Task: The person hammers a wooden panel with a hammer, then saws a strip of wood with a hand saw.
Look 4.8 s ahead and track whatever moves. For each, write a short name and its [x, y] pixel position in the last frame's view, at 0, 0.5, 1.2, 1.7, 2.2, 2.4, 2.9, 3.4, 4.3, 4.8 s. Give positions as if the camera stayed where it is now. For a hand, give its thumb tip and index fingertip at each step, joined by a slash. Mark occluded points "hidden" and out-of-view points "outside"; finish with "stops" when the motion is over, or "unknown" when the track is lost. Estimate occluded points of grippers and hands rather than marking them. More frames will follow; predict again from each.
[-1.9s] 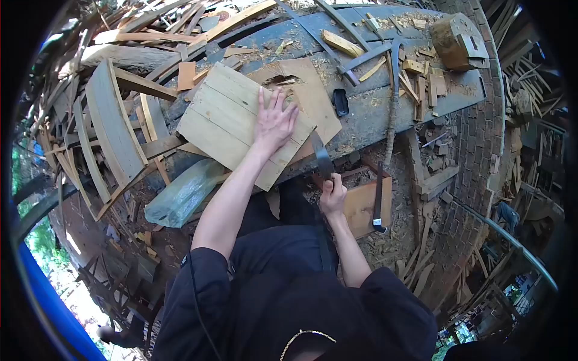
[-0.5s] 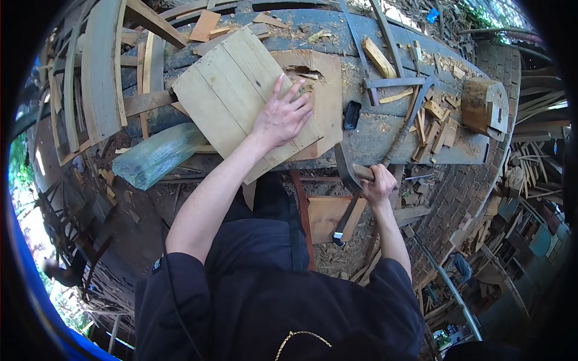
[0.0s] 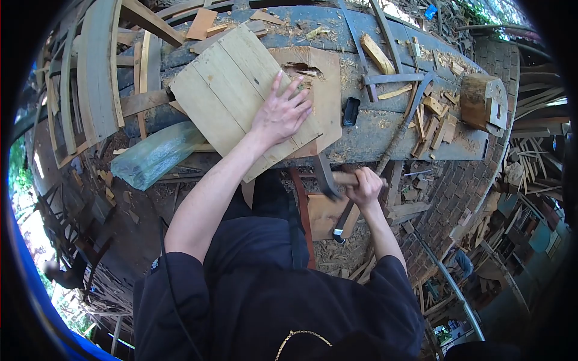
small wooden stool with pale plank top: [244, 99] [243, 99] [243, 100] [243, 101] [243, 100] [245, 105] [220, 128] [205, 141] [256, 98] [259, 96]
claw hammer with wooden handle: [339, 179] [339, 174] [337, 174] [349, 174] [369, 131] [358, 116] [357, 128] stops
left hand: [311, 110]/[307, 104] [309, 109]/[306, 102] [310, 110]/[307, 103] [309, 110]/[307, 104] [319, 106]/[308, 103] [321, 113]/[304, 117] [283, 175]/[265, 166] [258, 197]/[248, 181] [338, 114]/[320, 115] [264, 121]/[255, 117]
right hand: [343, 178]/[355, 174] [342, 177]/[351, 174] [335, 176]/[344, 179] [341, 181]/[347, 189] [364, 142]/[366, 149] [354, 126]/[361, 132] [335, 133]/[337, 135] [274, 180]/[273, 171] [329, 153]/[308, 149] [312, 149]/[324, 150]

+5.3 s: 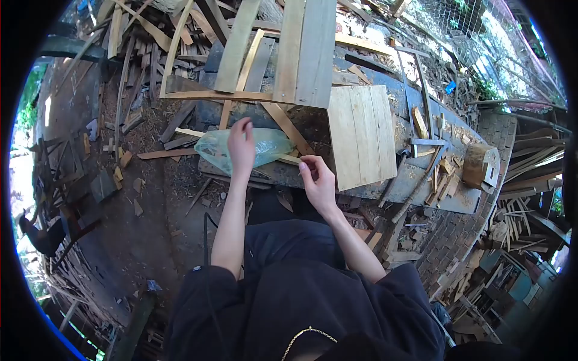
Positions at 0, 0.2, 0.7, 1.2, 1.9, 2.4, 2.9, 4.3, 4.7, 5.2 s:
claw hammer with wooden handle: [395, 177] [395, 177] [395, 177] [394, 173] [400, 171] [381, 206] [378, 208] [379, 207] [376, 201] [376, 203]
left hand: [251, 124]/[248, 118] [265, 113]/[262, 110] [267, 112]/[265, 111] [389, 179]/[388, 175] [391, 178]/[391, 175] [392, 179]/[392, 176] [391, 180]/[391, 177] [391, 178]/[393, 174] [394, 152]/[401, 144] [395, 152]/[398, 143]
right hand: [301, 164]/[303, 159] [307, 182]/[310, 177] [376, 221]/[374, 219] [387, 188]/[390, 191] [403, 182]/[402, 185] [381, 222]/[379, 219] [379, 227]/[378, 222] [379, 225]/[378, 220] [377, 222]/[379, 217] [374, 223]/[377, 218]

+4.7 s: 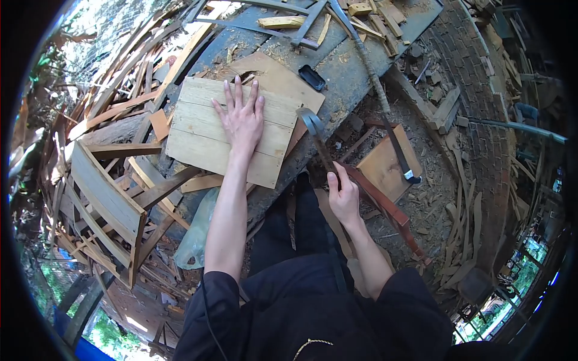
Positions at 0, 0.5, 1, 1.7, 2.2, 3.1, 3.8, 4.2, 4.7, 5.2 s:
small wooden stool with pale plank top: [232, 130] [231, 130] [231, 129] [230, 129] [230, 129] [229, 128] [226, 129] [218, 133] [226, 128] [220, 130]
claw hammer with wooden handle: [321, 144] [322, 143] [322, 141] [349, 169] [331, 151] [311, 135] [308, 144] [342, 125] [336, 96] [338, 78]
right hand: [332, 173]/[334, 161] [334, 174]/[335, 163] [333, 172]/[335, 163] [339, 188]/[338, 168] [330, 177]/[331, 168] [326, 164]/[328, 159] [322, 168]/[324, 165] [345, 139]/[341, 151] [333, 111]/[336, 116] [333, 98]/[344, 92]

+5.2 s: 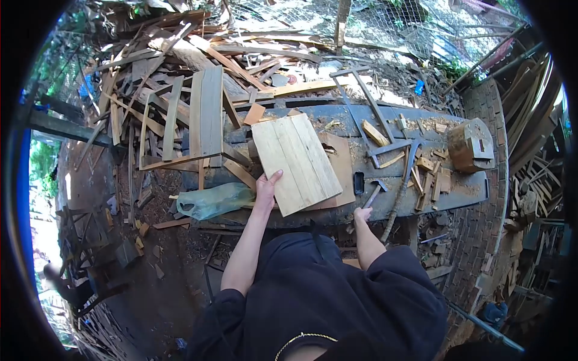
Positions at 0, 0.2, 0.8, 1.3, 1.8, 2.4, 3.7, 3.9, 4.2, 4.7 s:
small wooden stool with pale plank top: [296, 163] [300, 157] [309, 150] [268, 163] [239, 166] [248, 164] [209, 173] [204, 171] [221, 173] [278, 105]
left hand: [281, 170]/[281, 166] [280, 173]/[281, 167] [276, 182]/[277, 168] [255, 156]/[269, 155] [277, 154]/[286, 164] [289, 163]/[288, 172] [243, 137]/[259, 141] [241, 138]/[254, 141] [237, 138]/[248, 139] [230, 128]/[244, 120]
right hand: [359, 205]/[368, 207] [357, 197]/[365, 200] [343, 176]/[340, 163] [280, 259]/[275, 185] [323, 188]/[317, 157] [334, 182]/[331, 154] [292, 262]/[281, 222] [290, 253]/[278, 222] [291, 234]/[281, 207] [315, 165]/[340, 141]

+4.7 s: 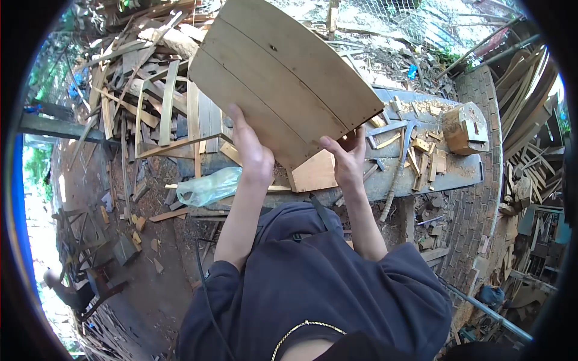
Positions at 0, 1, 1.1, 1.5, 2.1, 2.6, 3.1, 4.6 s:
small wooden stool with pale plank top: [282, 81] [303, 133] [299, 138] [296, 151] [294, 153] [293, 152] [293, 150] [116, 228]
left hand: [233, 106]/[245, 98] [279, 134]/[281, 130] [272, 138]/[279, 136] [277, 150]/[279, 152] [277, 154]/[279, 156] [279, 149]/[267, 159] [279, 151]/[276, 153] [130, 285]/[134, 273]
right hand: [321, 139]/[344, 116] [339, 134]/[344, 144] [335, 139]/[340, 148] [328, 151]/[332, 158] [327, 152]/[334, 156] [306, 145]/[324, 132] [305, 145]/[323, 132] [198, 202]/[184, 178]

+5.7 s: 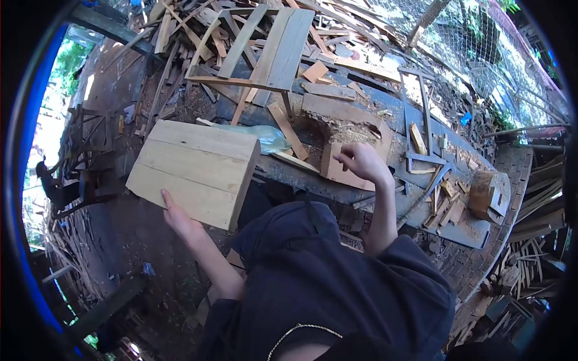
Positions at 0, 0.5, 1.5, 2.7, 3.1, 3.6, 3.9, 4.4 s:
small wooden stool with pale plank top: [193, 173] [201, 175] [184, 206] [204, 199] [212, 189] [210, 202] stops
left hand: [162, 189]/[165, 185] [173, 185]/[177, 184] [171, 196]/[179, 193] [192, 195]/[195, 195] [211, 199]/[215, 197] [189, 165]/[193, 166] [104, 280]/[105, 275] unknown
right hand: [337, 156]/[343, 160] [330, 164]/[336, 166] [262, 278]/[269, 273] [332, 277]/[333, 276] [334, 278]/[334, 278] [333, 278]/[333, 279] [333, 278]/[334, 280] [336, 204]/[355, 209]

